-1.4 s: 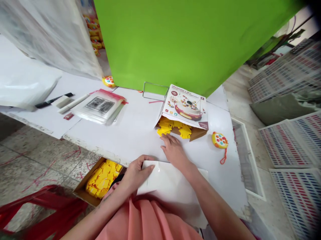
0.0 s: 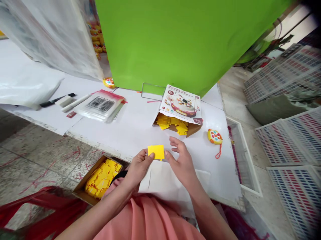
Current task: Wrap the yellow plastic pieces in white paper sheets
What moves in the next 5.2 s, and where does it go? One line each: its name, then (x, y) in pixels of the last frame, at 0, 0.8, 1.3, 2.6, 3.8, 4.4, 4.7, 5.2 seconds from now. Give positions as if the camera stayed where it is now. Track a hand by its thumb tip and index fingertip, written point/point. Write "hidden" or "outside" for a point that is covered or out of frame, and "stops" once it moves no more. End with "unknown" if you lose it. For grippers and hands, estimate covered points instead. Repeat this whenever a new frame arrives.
white paper sheet: (172, 187) (172, 187) (172, 187) (172, 187) (163, 184) (154, 184) (156, 194) (158, 205)
left hand: (156, 154)/(156, 151) (157, 157)/(156, 154) (155, 155)/(155, 156) (155, 157)/(156, 157) (137, 152)/(136, 148) (123, 152)/(121, 144) (124, 157)/(127, 144) (160, 192)/(164, 175)
right hand: (168, 151)/(171, 138) (163, 151)/(163, 152) (163, 151)/(162, 152) (159, 153)/(159, 150) (191, 167)/(195, 153) (190, 166)/(193, 150) (188, 170)/(190, 151) (189, 190)/(194, 166)

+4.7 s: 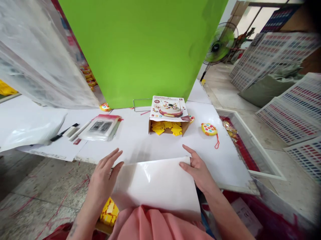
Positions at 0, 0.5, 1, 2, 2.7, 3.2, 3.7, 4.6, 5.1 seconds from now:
white paper sheet: (156, 187) (159, 196) (159, 198) (158, 190) (163, 198) (163, 199) (155, 200) (157, 197) (153, 197)
left hand: (126, 164)/(127, 153) (162, 187)/(163, 172) (161, 187)/(164, 184) (157, 180)/(154, 181) (160, 192)/(157, 192) (163, 191)/(160, 193) (148, 199)/(144, 194) (154, 188)/(153, 183) (139, 189)/(138, 188)
right hand: (183, 162)/(184, 146) (184, 177)/(187, 157) (182, 181)/(182, 164) (168, 175)/(170, 179) (178, 179)/(179, 184) (166, 186)/(166, 183) (164, 184)/(166, 186) (160, 183)/(165, 186) (164, 181)/(168, 185)

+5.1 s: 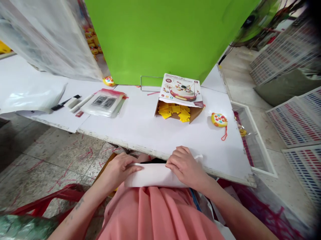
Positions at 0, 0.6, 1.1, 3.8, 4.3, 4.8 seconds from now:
white paper sheet: (154, 175) (159, 175) (159, 171) (154, 142) (153, 137) (149, 149)
left hand: (142, 167)/(140, 166) (159, 165)/(164, 158) (164, 162)/(166, 156) (166, 121)/(165, 125) (163, 116)/(161, 121) (161, 131)/(159, 134)
right hand: (168, 164)/(170, 168) (163, 164)/(164, 161) (177, 158)/(171, 151) unknown

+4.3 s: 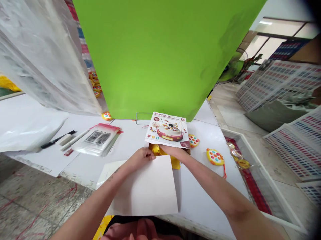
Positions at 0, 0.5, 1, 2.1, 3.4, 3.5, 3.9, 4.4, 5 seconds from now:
white paper sheet: (143, 187) (136, 208) (132, 228) outside outside outside outside outside outside
yellow plastic piece: hidden hidden hidden (135, 188) (135, 188) (135, 188) (130, 204) (154, 205) (158, 212)
left hand: (155, 158)/(153, 163) (152, 177)/(150, 181) (156, 193)/(154, 196) (149, 214)/(149, 220) (142, 214)/(142, 221) (143, 219)/(142, 227) (141, 234)/(144, 238) (148, 215)/(149, 198) (155, 219)/(158, 207)

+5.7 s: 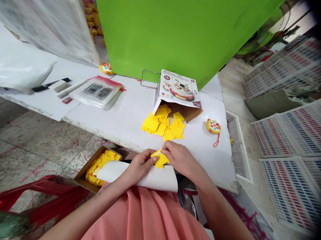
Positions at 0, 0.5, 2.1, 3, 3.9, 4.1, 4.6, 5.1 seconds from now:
white paper sheet: (143, 177) (143, 177) (129, 182) (140, 175) (135, 167) (133, 165) (138, 171) (138, 171)
yellow plastic piece: (152, 124) (152, 124) (152, 124) (152, 124) (152, 124) (152, 125) (156, 134) (157, 148)
left hand: (158, 158)/(161, 156) (158, 156)/(159, 158) (152, 162)/(152, 168) (151, 158)/(152, 162) (152, 159)/(151, 162) (151, 158)/(152, 161) (149, 150)/(149, 142) (156, 150)/(156, 145)
right hand: (165, 150)/(165, 153) (165, 150)/(164, 153) (146, 153)/(140, 141) (165, 157)/(161, 151) (159, 141)/(157, 135) (153, 131)/(155, 116) (160, 140)/(157, 121) (169, 143)/(166, 136)

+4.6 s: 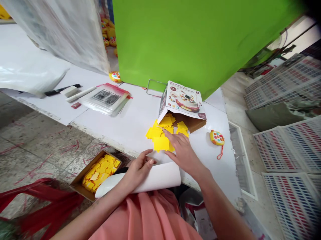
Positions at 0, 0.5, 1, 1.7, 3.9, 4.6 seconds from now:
white paper sheet: (143, 179) (143, 179) (143, 179) (143, 179) (148, 203) (159, 188)
yellow plastic piece: (161, 143) (162, 158) (162, 162) (162, 163) hidden hidden
left hand: (154, 160)/(154, 151) (162, 161)/(161, 155) (162, 163)/(162, 159) (160, 161)/(161, 160) (161, 173)/(162, 178) (159, 170)/(159, 174)
right hand: (166, 150)/(163, 131) (175, 154)/(172, 147) (169, 156)/(168, 157) (168, 157)/(167, 157) (153, 170)/(147, 158) (182, 171)/(177, 165)

